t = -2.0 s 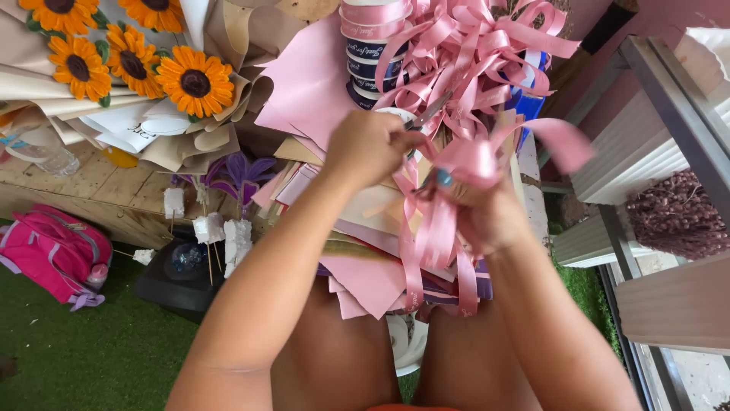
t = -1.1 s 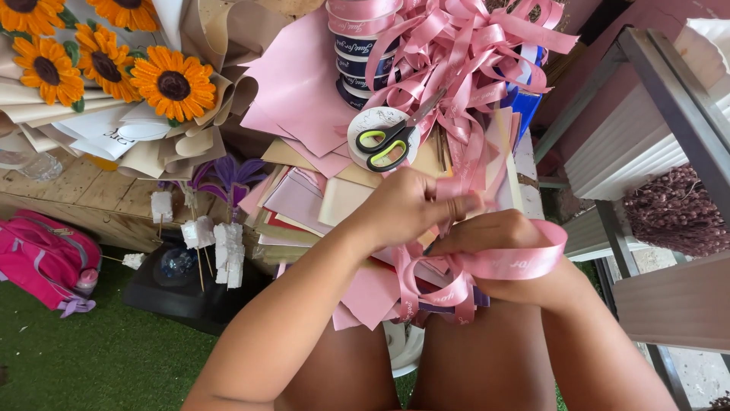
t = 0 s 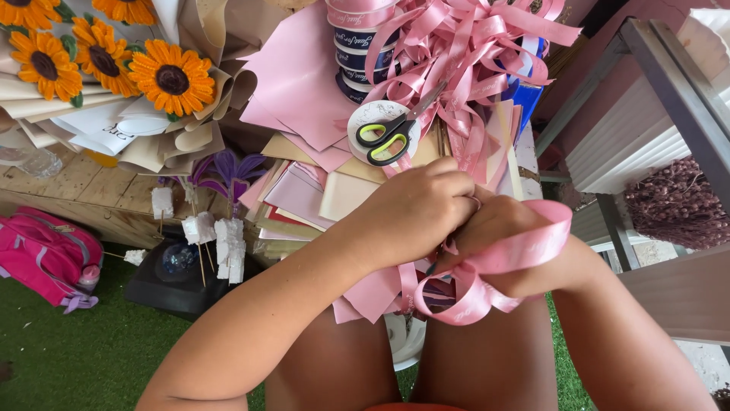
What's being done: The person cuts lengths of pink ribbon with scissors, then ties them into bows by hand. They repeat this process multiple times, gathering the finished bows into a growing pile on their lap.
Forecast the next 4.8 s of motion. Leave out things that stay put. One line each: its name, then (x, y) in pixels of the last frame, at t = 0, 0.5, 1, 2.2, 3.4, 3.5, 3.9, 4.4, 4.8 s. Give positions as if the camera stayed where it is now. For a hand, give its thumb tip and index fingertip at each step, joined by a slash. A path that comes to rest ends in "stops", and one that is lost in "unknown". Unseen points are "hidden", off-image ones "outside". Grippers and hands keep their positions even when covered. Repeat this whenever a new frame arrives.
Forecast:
black and green scissors: (403, 123) (403, 123) (403, 123) (408, 122) (369, 125) stops
pink satin ribbon bow: (473, 260) (514, 242) (485, 160) (499, 33) hidden hidden hidden hidden hidden
pink satin ribbon bow: (408, 285) (408, 285) (408, 285) (408, 285) (448, 183) (416, 161) (389, 207) stops
left hand: (463, 216)/(452, 216) (403, 187)/(451, 179) (416, 151)/(427, 173) (403, 155)/(391, 140) (352, 245)/(369, 248) (261, 235)/(284, 228) (382, 205)/(382, 222) (362, 209)/(374, 218) (199, 247)/(261, 255)
right hand: (446, 268)/(444, 273) (510, 283)/(502, 257) (490, 139)/(478, 153) (498, 30)/(517, 13) unknown

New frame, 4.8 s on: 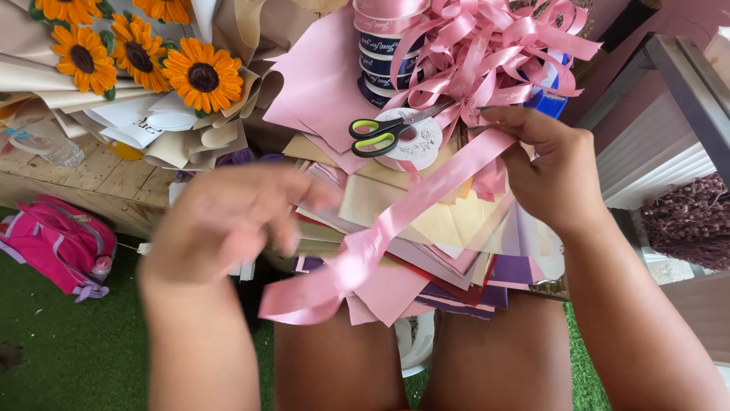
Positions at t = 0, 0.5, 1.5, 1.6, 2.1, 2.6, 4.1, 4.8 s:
pink satin ribbon bow: (411, 205) (417, 158) (461, 164) (464, 171) (474, 183) (466, 186) (471, 189) (463, 179)
left hand: (240, 236)/(289, 249) (378, 184)/(408, 191) (457, 187)/(443, 127) (447, 207)/(428, 128) (446, 197)/(421, 113) (452, 195)/(426, 110) (420, 232)/(443, 236) (461, 180)/(451, 182)
right hand: (513, 138)/(488, 117) (530, 121)/(525, 109) (460, 155)/(469, 157) (465, 159)/(478, 156) (483, 196)/(484, 178) (453, 223)/(490, 179) (535, 143)/(539, 121) (461, 180)/(463, 178)

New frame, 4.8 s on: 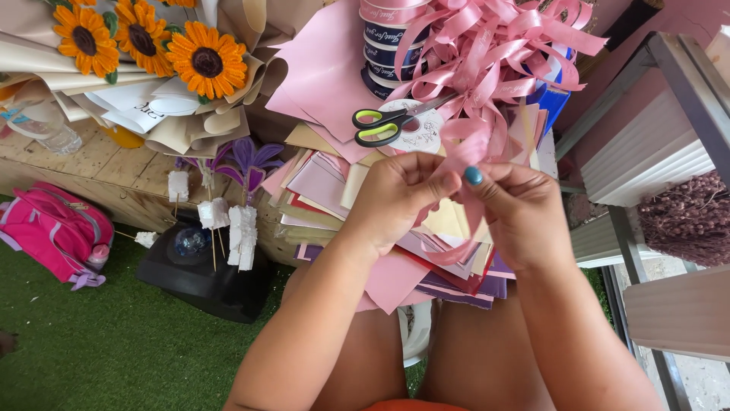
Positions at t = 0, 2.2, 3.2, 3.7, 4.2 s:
black and green scissors: (396, 120) (396, 120) (403, 110) (410, 190) (502, 217)
pink satin ribbon bow: (465, 171) (481, 289) (686, 187) (695, 142) (710, 181)
left hand: (464, 171)/(454, 173) (416, 269)/(431, 238) (391, 132)/(391, 105) (415, 216)/(430, 208) (513, 252)/(524, 237)
right hand: (463, 172)/(465, 170) (488, 268)/(485, 251) (704, 136)/(716, 140) outside outside

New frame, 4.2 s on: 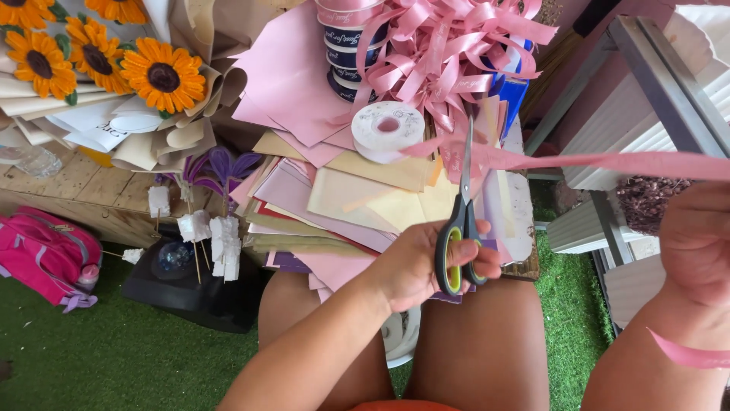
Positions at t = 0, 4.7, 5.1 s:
black and green scissors: (463, 215) (447, 142) (374, 161)
pink satin ribbon bow: (662, 166) outside (630, 188)
left hand: (473, 250)/(487, 233) (443, 180)/(435, 148) (513, 219)/(518, 127)
right hand: (726, 212)/outside outside (693, 128)/(677, 126)

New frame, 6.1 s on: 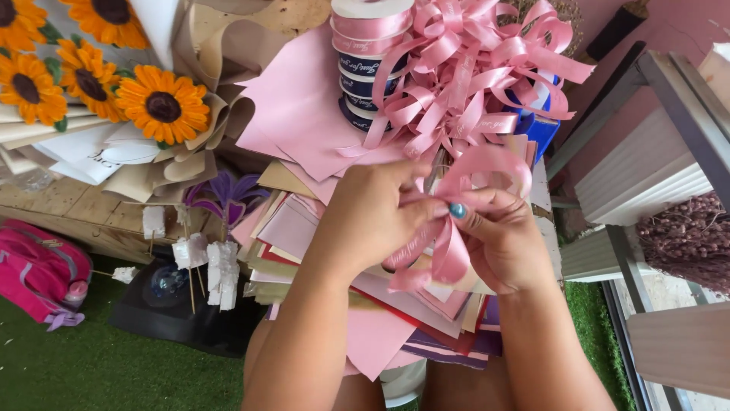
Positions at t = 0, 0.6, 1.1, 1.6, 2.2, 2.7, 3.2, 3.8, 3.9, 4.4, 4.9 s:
pink satin ribbon bow: (454, 211) (438, 221) (445, 197) (440, 247) (481, 266) (518, 259) (497, 254) (528, 263) (527, 270) (509, 314) (546, 322)
left hand: (438, 211)/(431, 180) (413, 205)/(422, 198) (416, 193)/(424, 197) (433, 227)/(444, 224) (446, 248)/(465, 211) (487, 250)/(448, 256) (449, 205)/(412, 226) (364, 229)/(361, 268) (350, 201)/(350, 255) (497, 273)/(432, 281) (449, 203)/(456, 195)
right hand: (455, 208)/(455, 197) (498, 222)/(461, 226) (425, 264)/(433, 201) (444, 249)/(438, 190) (487, 271)/(462, 255) (544, 275)/(541, 243) (500, 249)/(483, 235) (530, 263)/(533, 245) (531, 281)/(524, 260) (484, 310)/(462, 324) (571, 341)/(544, 315)

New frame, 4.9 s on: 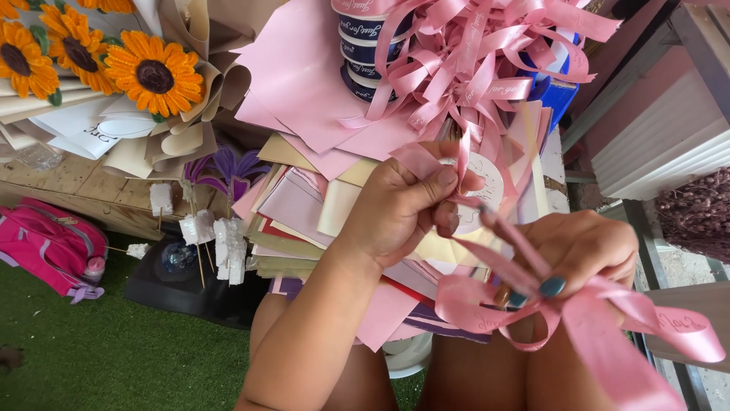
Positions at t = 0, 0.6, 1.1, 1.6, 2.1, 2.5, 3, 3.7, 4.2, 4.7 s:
white spool of pink ribbon: (465, 191) (465, 191) (465, 191) (465, 191) (465, 191) (465, 191) (465, 191) (459, 195) (466, 197) (524, 195)
pink satin ribbon bow: (553, 299) (507, 308) (514, 301) (494, 191) (456, 248) (452, 244) (587, 249) (509, 154) (508, 61) hidden
left hand: (454, 174)/(461, 166) (479, 227)/(481, 226) (453, 219)/(480, 220) (510, 316)/(510, 303) (409, 120)/(420, 127) (439, 117)/(439, 130) (560, 234)/(544, 222) (469, 157)/(481, 157) (512, 23)/(485, 48) (447, 207)/(438, 149)
right hand: (580, 319)/(551, 292) (514, 313)/(474, 300) (528, 316)/(484, 307) (474, 191)/(460, 195) (436, 242)/(437, 268) (442, 265)/(466, 286) (723, 270)/(685, 209) (486, 236)/(446, 185) (487, 244)/(463, 203) (546, 206)/(564, 189)

